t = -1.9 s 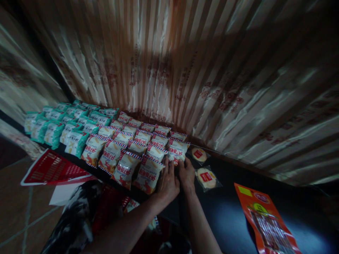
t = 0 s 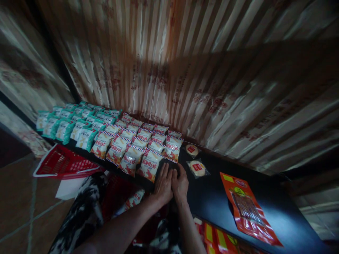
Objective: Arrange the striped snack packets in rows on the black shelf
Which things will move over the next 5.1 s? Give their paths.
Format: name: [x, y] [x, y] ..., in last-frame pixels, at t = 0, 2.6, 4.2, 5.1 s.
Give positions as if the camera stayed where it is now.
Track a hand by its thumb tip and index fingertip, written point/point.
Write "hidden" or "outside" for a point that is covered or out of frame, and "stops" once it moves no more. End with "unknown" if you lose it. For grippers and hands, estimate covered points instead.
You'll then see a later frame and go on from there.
striped white snack packet: hidden [138, 198] [139, 204] [157, 213]
left hand: [173, 181]/[173, 170] [135, 207]/[139, 204] [136, 204]/[137, 194] [158, 212]/[157, 201]
right hand: [176, 171]/[177, 164] [144, 203]/[143, 200] [143, 215]/[148, 200] [166, 221]/[163, 209]

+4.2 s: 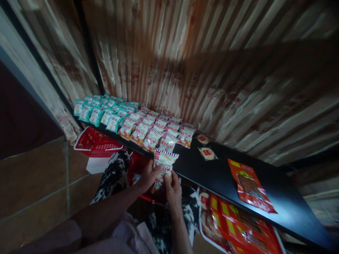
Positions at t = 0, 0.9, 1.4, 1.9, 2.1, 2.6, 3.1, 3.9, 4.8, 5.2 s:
striped white snack packet: [164, 168] [179, 173] [180, 169] [183, 164] [185, 166] [191, 164] [190, 163] [191, 160] [192, 157] [191, 156]
left hand: [164, 165]/[161, 162] [180, 170]/[177, 167] [179, 166]/[177, 165] [183, 162]/[180, 161] [185, 162]/[182, 162] [183, 168]/[182, 164] [182, 167]/[181, 163] [179, 165]/[180, 160] [181, 167]/[180, 158] [181, 167]/[182, 157]
right hand: [167, 174]/[168, 169] [187, 177]/[181, 173] [188, 170]/[181, 170] [188, 171]/[185, 167] [191, 170]/[187, 169] [196, 169]/[192, 168] [195, 167]/[191, 165] [192, 165]/[192, 163] [195, 161]/[194, 162] [193, 161]/[194, 161]

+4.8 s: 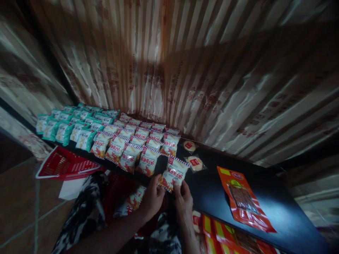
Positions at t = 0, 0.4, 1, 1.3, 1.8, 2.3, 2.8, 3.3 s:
striped white snack packet: [174, 174] [174, 172] [173, 165] [171, 161] [170, 156] [171, 154] stops
left hand: [162, 189]/[161, 176] [162, 188]/[163, 175] [165, 185]/[165, 169] [165, 184]/[165, 168] [166, 180]/[166, 165] [165, 178]/[166, 163] stops
right hand: [176, 181]/[177, 178] [175, 180]/[178, 177] [175, 172]/[177, 169] [174, 169]/[176, 165] [173, 164]/[175, 161] [173, 161]/[175, 158] [174, 160]/[178, 154] [173, 160]/[177, 154]

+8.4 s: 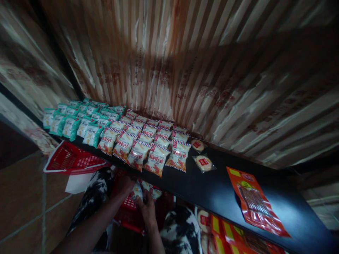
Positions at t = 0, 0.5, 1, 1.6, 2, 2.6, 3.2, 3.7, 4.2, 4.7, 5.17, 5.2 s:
striped white snack packet: [139, 190] [140, 191] [145, 199] [144, 207] [147, 213] [143, 223] [150, 195] [163, 195] [174, 189] [180, 177] [180, 169] [180, 169]
left hand: [135, 178]/[134, 182] [133, 179]/[132, 181] [135, 195]/[137, 191] [135, 194]/[137, 196] [135, 210]/[139, 207] [147, 221]/[149, 207] [152, 192]/[151, 187] [163, 192]/[161, 188] [169, 190]/[165, 183] [171, 187]/[171, 177] [170, 187]/[172, 172] [170, 186]/[172, 172]
right hand: [139, 197]/[141, 190] [141, 199]/[145, 191] [155, 195]/[155, 192] [163, 198]/[158, 202] [161, 195]/[160, 199] [146, 197]/[147, 200] [159, 206]/[156, 194] [170, 204]/[167, 196] [177, 202]/[175, 191] [183, 189]/[180, 184] [182, 180]/[181, 175] [182, 179]/[181, 175]

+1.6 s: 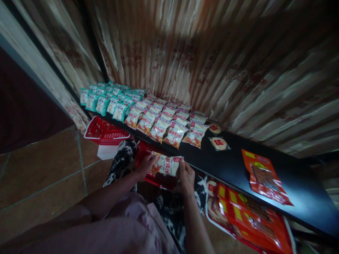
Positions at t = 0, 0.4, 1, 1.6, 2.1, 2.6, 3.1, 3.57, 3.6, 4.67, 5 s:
striped white snack packet: [166, 166] [168, 170] [166, 175] [172, 157] [183, 159] [192, 156] [198, 149] [198, 144] [198, 143] [198, 140] [197, 140]
left hand: [159, 156]/[160, 159] [160, 166]/[161, 166] [169, 174]/[170, 167] [174, 154]/[172, 153] [184, 155]/[181, 154] [188, 156]/[184, 152] [189, 155]/[189, 148] [188, 156]/[191, 145] [188, 156]/[191, 144] [188, 153]/[194, 143] [188, 153]/[193, 143]
right hand: [183, 160]/[176, 165] [182, 158]/[179, 163] [169, 158]/[168, 162] [180, 164]/[176, 159] [188, 165]/[184, 162] [195, 164]/[192, 159] [200, 157]/[196, 155] [200, 151]/[197, 149] [200, 151]/[198, 149] unknown

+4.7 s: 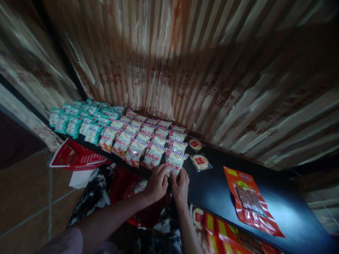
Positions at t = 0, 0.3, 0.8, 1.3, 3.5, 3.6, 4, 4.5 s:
left hand: [164, 179]/[170, 167] [164, 180]/[170, 167] [162, 181]/[170, 170] [162, 181]/[170, 170] [166, 180]/[173, 171] [166, 180]/[173, 171] [165, 181]/[172, 172] [155, 193]/[165, 184]

